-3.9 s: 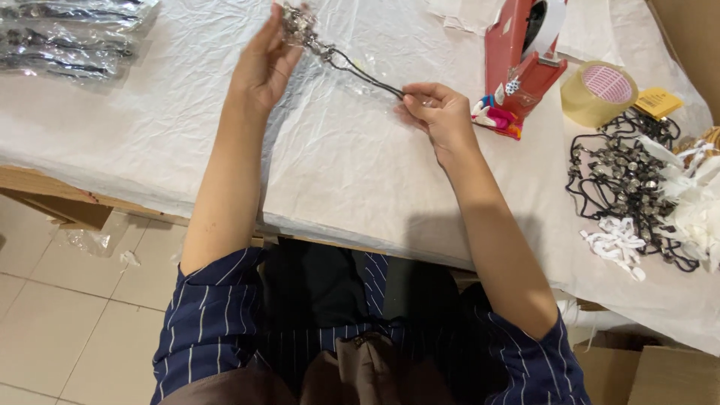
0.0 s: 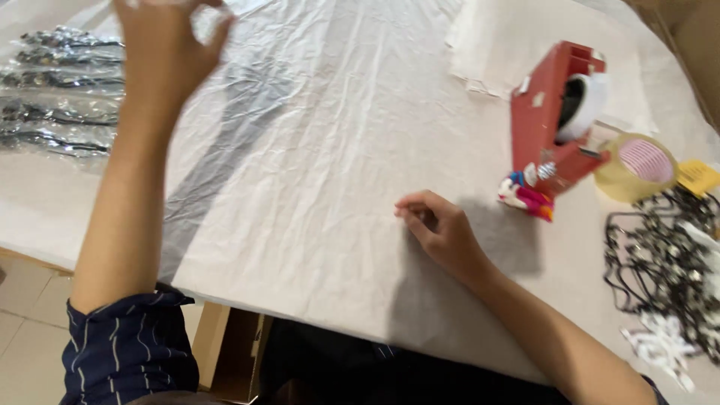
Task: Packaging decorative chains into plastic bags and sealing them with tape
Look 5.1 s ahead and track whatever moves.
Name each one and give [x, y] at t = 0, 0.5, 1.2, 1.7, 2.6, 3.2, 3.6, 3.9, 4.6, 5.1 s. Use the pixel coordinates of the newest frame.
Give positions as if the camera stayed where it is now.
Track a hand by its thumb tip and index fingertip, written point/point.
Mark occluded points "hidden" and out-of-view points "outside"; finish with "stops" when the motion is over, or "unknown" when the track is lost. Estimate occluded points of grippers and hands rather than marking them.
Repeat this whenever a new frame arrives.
red tape dispenser: [556, 121] [561, 122] [572, 117] [571, 126] [589, 142] stops
small pink multicolored cloth: [526, 197] [526, 197] [526, 197] [526, 197] [576, 182] [592, 195] stops
left hand: [229, 18]/[220, 7] [393, 159]/[380, 146] [343, 127]/[340, 126] [351, 135]/[348, 132] [355, 142]/[353, 140] [361, 143]/[362, 139] [369, 147]/[368, 145] [397, 166]/[398, 165] [491, 252]/[514, 213] [448, 198]/[467, 193]
right hand: [400, 213]/[397, 211] [523, 174]/[643, 149] [551, 158]/[600, 144] [559, 158]/[647, 143] [575, 183]/[580, 190] [632, 221]/[637, 224] [636, 219]/[636, 233] [647, 205]/[656, 214] [629, 211]/[641, 188] [458, 216]/[491, 197]

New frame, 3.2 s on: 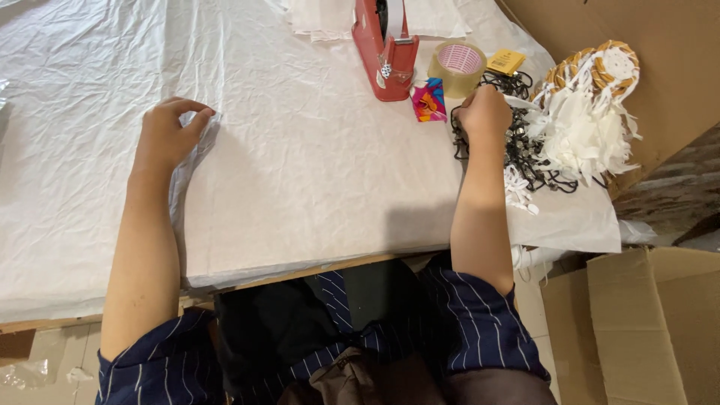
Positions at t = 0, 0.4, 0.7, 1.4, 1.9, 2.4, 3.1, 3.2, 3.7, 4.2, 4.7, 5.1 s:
small pink multicolored cloth: [429, 101] [429, 101] [429, 101] [429, 101] [429, 101] [429, 101] [419, 91] [416, 92] [332, 98] [289, 125] [296, 140] [298, 132]
black cord chain with silver beads: hidden hidden hidden hidden [283, 118] [265, 119] [287, 133] [288, 131] [284, 134] [277, 135] [275, 134] [271, 123]
left hand: [208, 112]/[211, 110] [214, 112]/[215, 112] [241, 118]/[244, 118] [318, 149]/[322, 111] [276, 121]/[287, 111] [226, 115]/[217, 103] [231, 123]/[227, 123] [228, 120]/[223, 122] [261, 146]/[259, 135] [267, 142]/[268, 134] [273, 138]/[272, 131] [255, 121]/[254, 119]
right hand: [459, 108]/[463, 109] [460, 106]/[464, 116] [465, 93]/[472, 96] [402, 81]/[389, 55] [283, 130]/[299, 104] [318, 125]/[317, 115] [407, 98]/[421, 79] [406, 102]/[414, 84] [337, 116]/[323, 110] [289, 132]/[276, 117] [285, 150]/[283, 132] [284, 133]/[289, 121]

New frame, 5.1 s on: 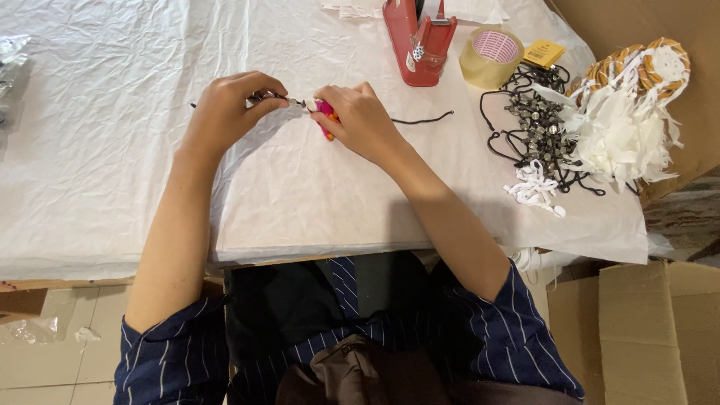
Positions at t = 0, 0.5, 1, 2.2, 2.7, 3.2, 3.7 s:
small pink multicolored cloth: [324, 115] [325, 107] [344, 87] [362, 78] [345, 90] [347, 98] [326, 116]
black cord chain with silver beads: [299, 104] [292, 96] [297, 97] [283, 99] [283, 94] [284, 97] [285, 101]
left hand: [284, 100]/[283, 98] [277, 96]/[275, 94] [290, 104]/[288, 102] [283, 97]/[283, 101] [286, 95]/[282, 97] [294, 100]/[284, 100] [305, 118]/[282, 106]
right hand: [312, 115]/[318, 103] [332, 102]/[315, 99] [344, 76]/[345, 82] [371, 65]/[364, 44] [355, 92]/[344, 51] [345, 98]/[343, 54] [329, 108]/[319, 90]

